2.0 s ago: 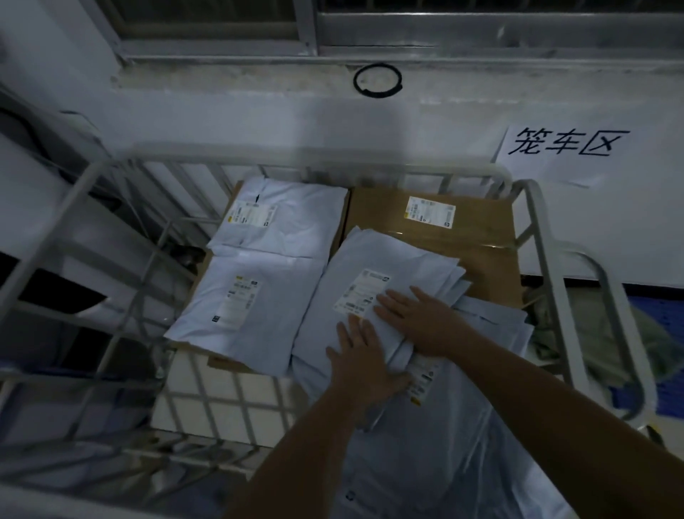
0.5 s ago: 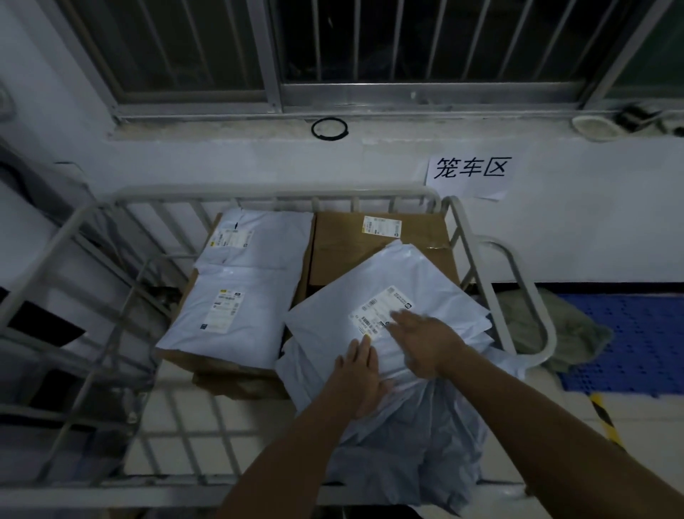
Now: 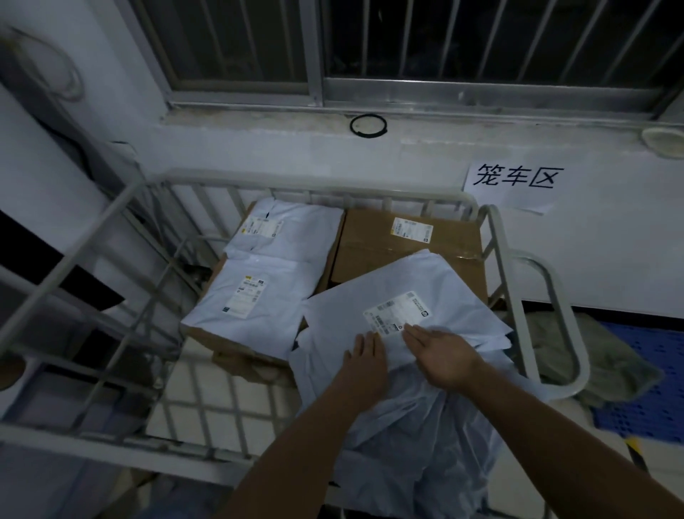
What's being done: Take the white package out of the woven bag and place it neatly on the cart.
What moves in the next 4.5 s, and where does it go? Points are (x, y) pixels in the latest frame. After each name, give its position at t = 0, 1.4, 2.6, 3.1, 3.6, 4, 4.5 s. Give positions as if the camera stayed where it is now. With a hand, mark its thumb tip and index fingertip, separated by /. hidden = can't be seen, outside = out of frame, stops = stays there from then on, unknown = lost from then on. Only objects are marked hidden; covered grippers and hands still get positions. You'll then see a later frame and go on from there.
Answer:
white plastic mailer with label: (398, 316) (313, 244) (285, 227) stops
left hand: (381, 368)/(374, 334) (294, 280)/(290, 259) (254, 261)/(259, 238) (267, 249)/(263, 236) (269, 252)/(265, 238) (269, 253)/(265, 240) (290, 259)/(282, 239)
right hand: (418, 363)/(406, 327) (360, 245)/(356, 233) (292, 262)/(297, 246) (296, 245)/(306, 233) (299, 250)/(308, 237) (297, 248)/(307, 236) (337, 276)/(342, 261)

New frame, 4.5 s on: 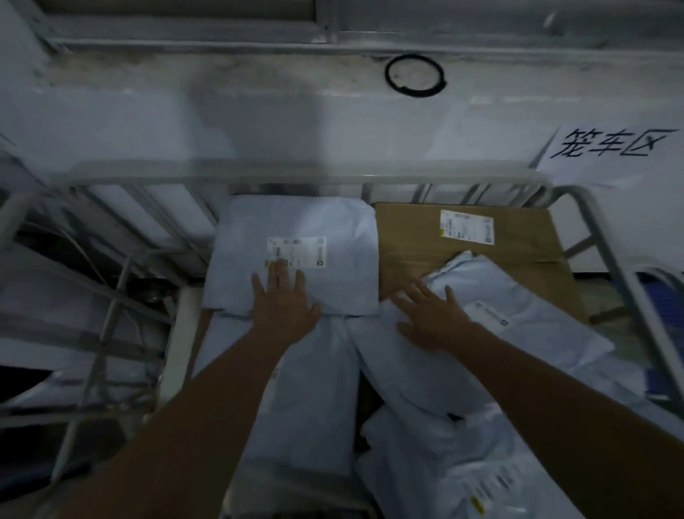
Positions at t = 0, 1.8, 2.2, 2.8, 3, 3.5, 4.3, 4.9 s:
white plastic mailer with label: (481, 332) (466, 292) (433, 285) (297, 294) (289, 288) (285, 333) (284, 370) (262, 369)
left hand: (319, 302)/(297, 268) (479, 302)/(476, 254) (397, 313)/(408, 248) (168, 329)/(201, 267) (176, 313)/(191, 249) (197, 401)/(212, 355) (239, 393)/(248, 357) (417, 415)/(377, 363)
right hand: (396, 321)/(393, 291) (580, 329)/(551, 277) (560, 307)/(535, 279) (364, 330)/(339, 283) (355, 315)/(340, 272) (338, 408)/(328, 359) (433, 433)/(431, 391) (515, 389)/(497, 336)

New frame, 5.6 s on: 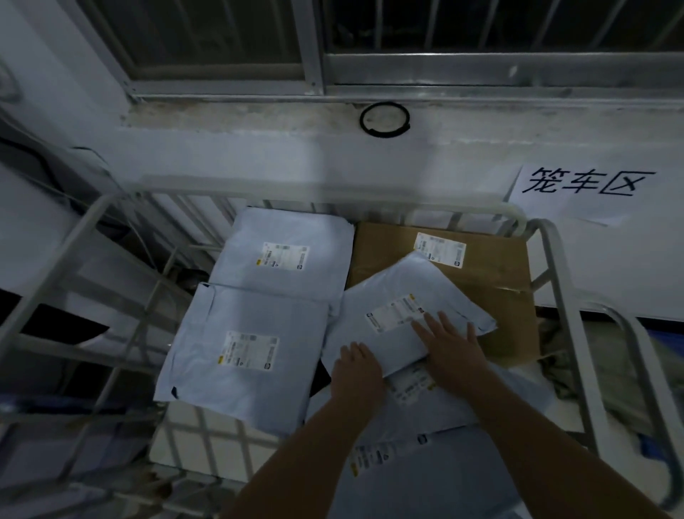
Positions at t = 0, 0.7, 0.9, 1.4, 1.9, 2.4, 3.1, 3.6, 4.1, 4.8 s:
narrow white plastic mailer: (404, 315) (447, 251) (453, 233) (435, 295) (381, 285) (390, 281) stops
left hand: (369, 369)/(355, 339) (398, 275)/(396, 263) (391, 273)/(389, 248) (361, 275)/(370, 240) (364, 285)/(343, 258) (369, 282)/(363, 255) (365, 280)/(353, 256) (364, 282)/(353, 255) (366, 281)/(349, 256) (419, 418)/(389, 365)
right hand: (423, 350)/(415, 317) (460, 265)/(453, 242) (470, 253)/(461, 221) (424, 335)/(430, 332) (366, 305)/(370, 283) (394, 268)/(408, 250) (396, 272)/(411, 251) (395, 273)/(412, 252) (398, 277)/(409, 258) (423, 470)/(405, 375)

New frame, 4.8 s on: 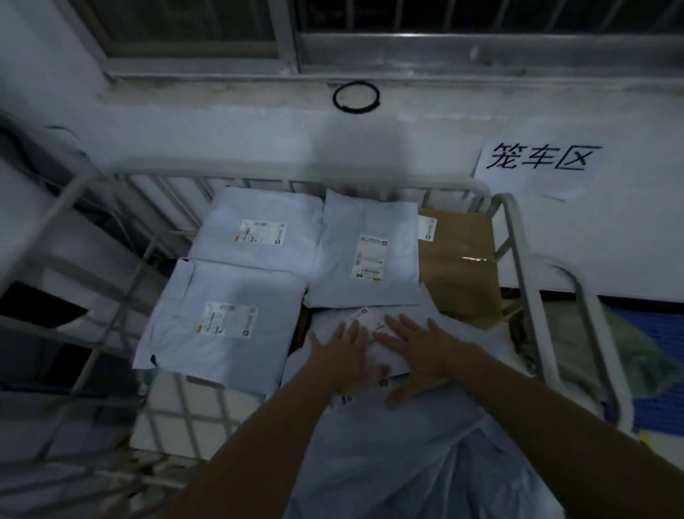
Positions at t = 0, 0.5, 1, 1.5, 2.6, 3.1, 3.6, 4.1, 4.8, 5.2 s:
small white plastic mailer: (374, 337) (380, 327) (435, 307) (486, 222) (441, 264) (438, 253) (437, 246) stops
white plastic mailer with label: (385, 433) (385, 433) (385, 433) (385, 433) (385, 433) (385, 433) (385, 433) (405, 402) (301, 427) (252, 409)
left hand: (387, 364)/(362, 323) (340, 359)/(337, 327) (378, 316)/(372, 281) (452, 190)/(451, 176) (429, 285)/(421, 262) (425, 277)/(418, 253) (386, 305)/(379, 283) (389, 363)/(368, 327) (365, 371)/(332, 318) (307, 300)/(298, 285)
right hand: (387, 403)/(375, 329) (418, 353)/(404, 316) (459, 322)/(450, 287) (567, 202)/(550, 165) (443, 286)/(450, 266) (439, 265)/(444, 247) (441, 315)/(442, 308) (447, 378)/(410, 340) (415, 312)/(399, 277) (348, 293)/(376, 280)

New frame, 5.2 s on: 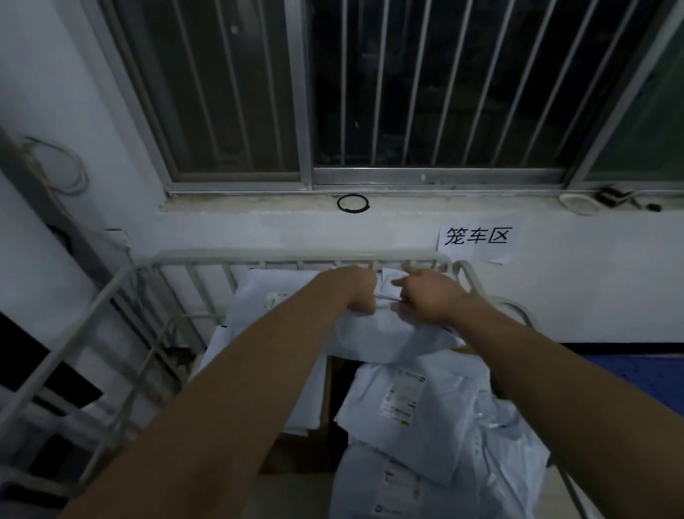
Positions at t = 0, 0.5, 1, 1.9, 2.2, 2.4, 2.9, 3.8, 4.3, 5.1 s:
white plastic mailer with label: (385, 326) (399, 380) (363, 314) (249, 238) (268, 286) (268, 286) (279, 296) stops
left hand: (373, 305)/(363, 300) (400, 372)/(372, 358) (324, 299)/(326, 302) (229, 251)/(235, 223) (230, 293)/(232, 272) (235, 293)/(243, 260) (235, 304)/(244, 284) (268, 304)/(264, 290) stops
right hand: (393, 304)/(404, 299) (411, 356)/(418, 345) (386, 304)/(383, 301) (281, 248)/(282, 243) (249, 288)/(256, 272) (248, 288)/(252, 274) (276, 337)/(283, 303) (291, 299)/(301, 284) stops

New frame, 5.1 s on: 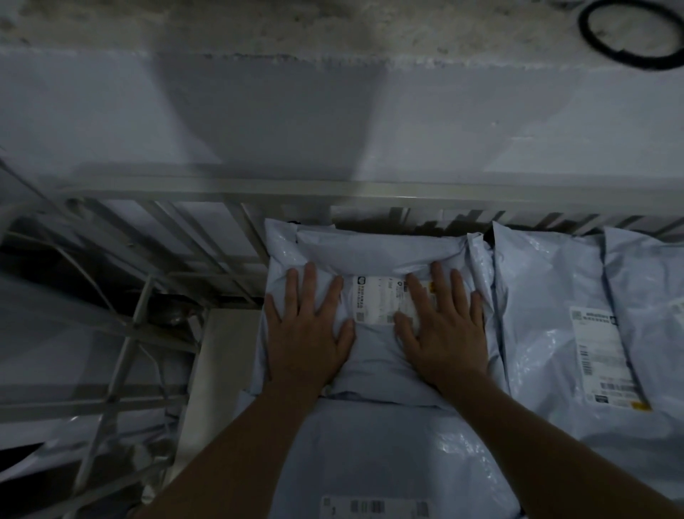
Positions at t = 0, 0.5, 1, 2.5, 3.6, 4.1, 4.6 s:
left hand: (349, 320)/(331, 278) (348, 318)/(330, 277) (348, 319)/(323, 277) outside outside outside unknown
right hand: (401, 314)/(417, 274) (402, 311)/(417, 274) (411, 308)/(417, 276) outside outside unknown

